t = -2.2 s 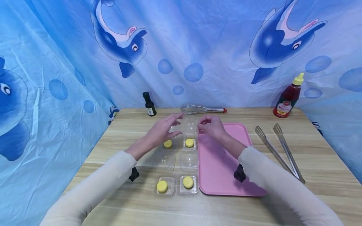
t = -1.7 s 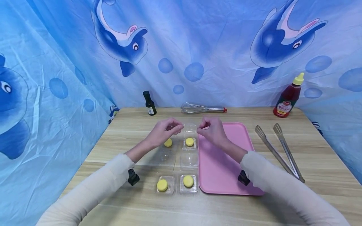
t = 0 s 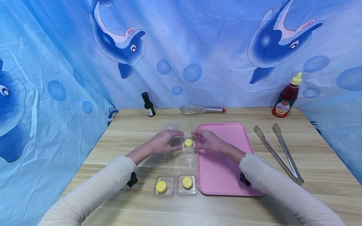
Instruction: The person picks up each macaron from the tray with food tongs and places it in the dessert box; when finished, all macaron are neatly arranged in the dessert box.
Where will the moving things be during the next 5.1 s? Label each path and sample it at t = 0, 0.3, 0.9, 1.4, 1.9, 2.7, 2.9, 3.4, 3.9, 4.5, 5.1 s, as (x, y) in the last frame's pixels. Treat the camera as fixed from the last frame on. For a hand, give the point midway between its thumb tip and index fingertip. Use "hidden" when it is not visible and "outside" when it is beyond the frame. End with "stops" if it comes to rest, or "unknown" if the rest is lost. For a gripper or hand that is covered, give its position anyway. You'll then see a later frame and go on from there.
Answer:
right hand: (190, 142) (189, 142) (189, 142) (188, 144) (190, 140) (182, 129) (180, 126) (174, 125) (171, 125) (173, 117) (170, 126)

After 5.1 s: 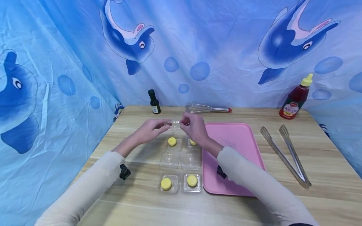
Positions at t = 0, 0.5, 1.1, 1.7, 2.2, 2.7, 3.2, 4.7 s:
clear plastic dessert box lid: (175, 124) (174, 133) (173, 139) (173, 141) stops
left hand: (167, 124) (167, 132) (167, 138) (167, 141) (168, 142) (171, 135) (178, 149) (183, 159)
right hand: (177, 124) (175, 136) (175, 139) (174, 142) (175, 143) (179, 134) (189, 148) (196, 160)

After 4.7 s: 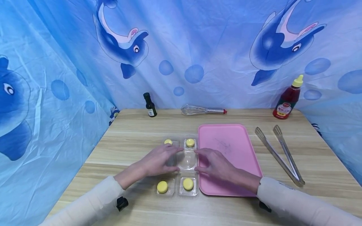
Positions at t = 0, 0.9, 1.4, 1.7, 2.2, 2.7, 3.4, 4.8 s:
clear plastic dessert box lid: (187, 160) (190, 157) (191, 159) (189, 161) (189, 171) (188, 182) stops
left hand: (178, 161) (181, 152) (183, 160) (181, 162) (180, 173) (180, 184) (181, 186) (154, 154)
right hand: (191, 162) (199, 156) (199, 160) (192, 166) (191, 176) (190, 185) (190, 187) (173, 161)

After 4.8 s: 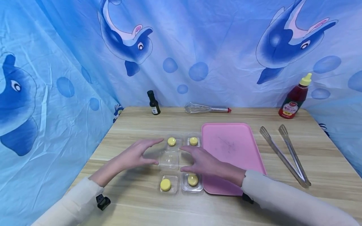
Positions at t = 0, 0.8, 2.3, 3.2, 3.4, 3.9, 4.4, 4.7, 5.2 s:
clear plastic dessert box lid: (169, 160) (169, 159) (174, 150) (171, 154) (170, 159) (170, 175) (168, 180) stops
left hand: (157, 152) (158, 161) (163, 149) (166, 154) (165, 160) (165, 177) (164, 183) stops
right hand: (177, 159) (173, 160) (180, 147) (171, 156) (170, 161) (170, 178) (169, 184) stops

